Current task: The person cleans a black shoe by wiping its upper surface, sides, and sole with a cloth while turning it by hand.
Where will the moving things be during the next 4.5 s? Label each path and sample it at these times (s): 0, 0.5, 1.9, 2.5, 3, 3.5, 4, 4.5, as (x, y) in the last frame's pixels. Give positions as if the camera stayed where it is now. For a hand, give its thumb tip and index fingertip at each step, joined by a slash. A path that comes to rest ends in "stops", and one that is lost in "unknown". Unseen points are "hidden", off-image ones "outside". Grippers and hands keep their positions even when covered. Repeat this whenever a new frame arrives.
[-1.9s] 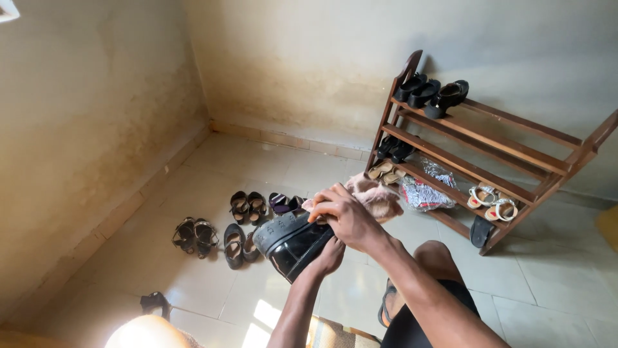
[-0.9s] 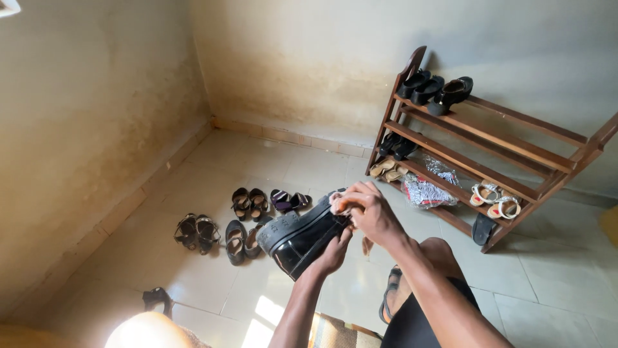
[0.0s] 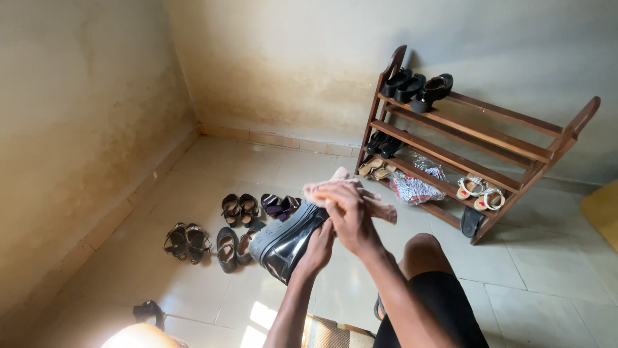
black loafer with silver ornament: (296, 237) (305, 228) (324, 226) (329, 228) (333, 223) (332, 226) (329, 217) (325, 219)
pink cloth: (343, 190) (351, 195) (348, 209) (352, 212) (351, 205) (357, 208) (360, 206) (347, 211)
left hand: (333, 219)/(343, 227) (323, 214)/(338, 214) (313, 210)/(333, 202) (319, 213)/(342, 205) (324, 209)/(347, 203) (322, 209)/(347, 204) (304, 204)/(343, 197) (306, 204)/(338, 197)
right hand: (334, 199)/(325, 189) (359, 199)/(357, 181) (354, 231)/(345, 194) (360, 233)/(346, 202) (365, 230)/(348, 197) (366, 227)/(351, 198) (370, 220)/(354, 194) (362, 227)/(340, 204)

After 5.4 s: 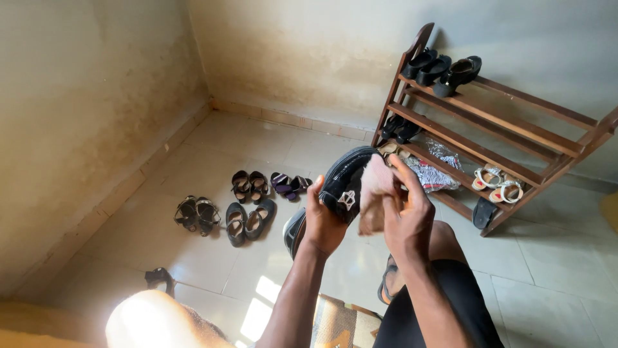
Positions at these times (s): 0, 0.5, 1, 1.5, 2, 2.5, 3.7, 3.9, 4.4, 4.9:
pink cloth: (375, 188) (375, 207) (357, 212) (345, 218) (345, 182) (353, 172) (355, 181) (361, 178) (358, 169) (373, 220)
left hand: (318, 176)/(352, 171) (297, 178)/(349, 173) (297, 178)/(353, 178) (291, 182)/(342, 180) (300, 182)/(349, 173) (300, 180)/(354, 172) (307, 182)/(355, 177) (305, 180)/(358, 177) (308, 180)/(357, 174) (279, 179)/(330, 166)
right hand: (387, 195)/(386, 161) (383, 209)/(380, 182) (374, 219)/(363, 195) (360, 227)/(344, 210) (341, 206)/(331, 186) (362, 202)/(352, 180) (364, 208)/(353, 182) (370, 208)/(374, 178) (361, 196)/(352, 181) (382, 211)/(382, 198)

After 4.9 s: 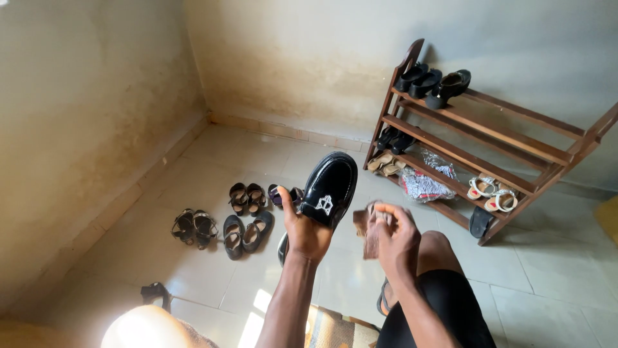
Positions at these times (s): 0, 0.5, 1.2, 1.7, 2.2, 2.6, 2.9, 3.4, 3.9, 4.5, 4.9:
black loafer with silver ornament: (323, 199) (329, 208) (336, 224) (333, 223) (338, 212) (335, 218) (337, 210) (336, 219) (338, 218) (329, 209) (330, 210)
pink cloth: (370, 228) (360, 195) (349, 204) (346, 205) (378, 207) (362, 188) (370, 205) (360, 193) (367, 193) (360, 191) (366, 215)
left hand: (277, 189)/(328, 176) (300, 189)/(346, 183) (309, 196)/(354, 189) (308, 196)/(357, 190) (302, 192)/(352, 187) (305, 196)/(354, 191) (299, 194)/(352, 185) (311, 193)/(357, 188) (314, 194)/(358, 189) (297, 186)/(345, 179) (296, 190)/(344, 185)
right hand: (378, 220)/(378, 207) (368, 215)/(363, 201) (361, 216)/(355, 202) (360, 207)/(355, 195) (389, 214)/(391, 194) (371, 210)/(363, 191) (379, 214)/(378, 193) (361, 212)/(353, 193) (368, 214)/(359, 194) (367, 211)/(365, 191) (371, 215)/(379, 200)

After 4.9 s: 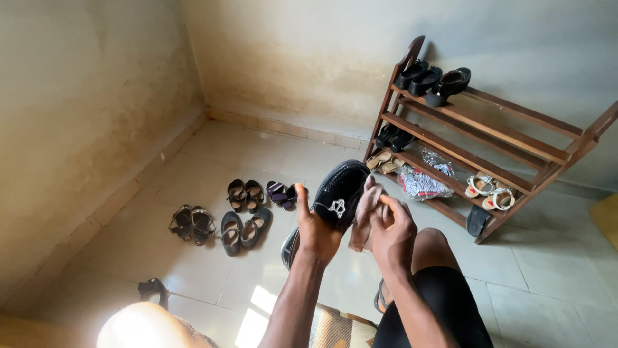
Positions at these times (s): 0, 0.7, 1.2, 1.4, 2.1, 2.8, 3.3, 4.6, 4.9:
black loafer with silver ornament: (330, 206) (338, 205) (328, 201) (332, 195) (315, 215) (308, 225) (320, 219) (316, 199) (317, 207)
pink cloth: (366, 211) (386, 192) (357, 209) (372, 181) (367, 174) (323, 208) (361, 183) (351, 206) (357, 227)
left hand: (296, 185)/(344, 181) (298, 185)/(350, 181) (284, 187)/(339, 177) (290, 184)/(343, 175) (364, 223)/(365, 219) (367, 232)/(371, 222) (373, 240)/(372, 229) (324, 188)/(346, 189) (364, 204)/(360, 220)
right hand: (370, 211)/(379, 196) (395, 203)/(397, 188) (374, 215)/(370, 202) (378, 198)/(378, 182) (381, 202)/(377, 181) (359, 219)/(340, 210) (386, 200)/(374, 181) (350, 227)/(360, 198) (346, 228)/(355, 213)

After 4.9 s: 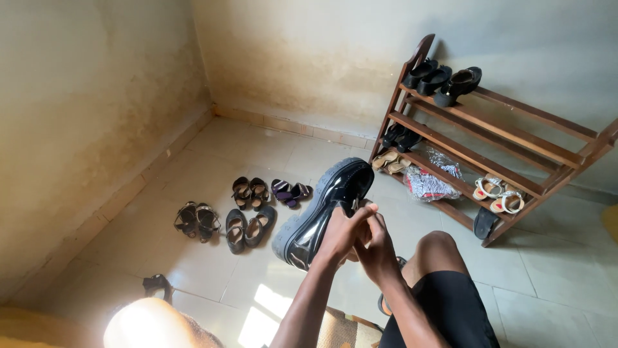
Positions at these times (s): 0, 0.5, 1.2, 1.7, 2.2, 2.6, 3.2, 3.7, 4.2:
black loafer with silver ornament: (322, 209) (356, 188) (306, 182) (336, 196) (328, 189) (322, 182) (335, 181) (350, 196) (337, 202)
pink cloth: (361, 230) (391, 183) (327, 199) (348, 168) (345, 208) (334, 210) (371, 198) (336, 213) (358, 211)
left hand: (370, 207)/(365, 223) (365, 219)/(370, 211) (313, 198)/(308, 186) (339, 208)/(335, 193) (331, 202)/(327, 191) (324, 200)/(323, 192) (336, 198)/(325, 177) (316, 194)/(334, 195) (329, 203)/(336, 206)
right hand: (351, 230)/(359, 216) (372, 207)/(381, 189) (333, 227)/(333, 210) (352, 187)/(347, 168) (354, 196)/(359, 183) (335, 220)/(334, 198) (371, 200)/(384, 182) (341, 214)/(343, 193) (360, 210)/(362, 194)

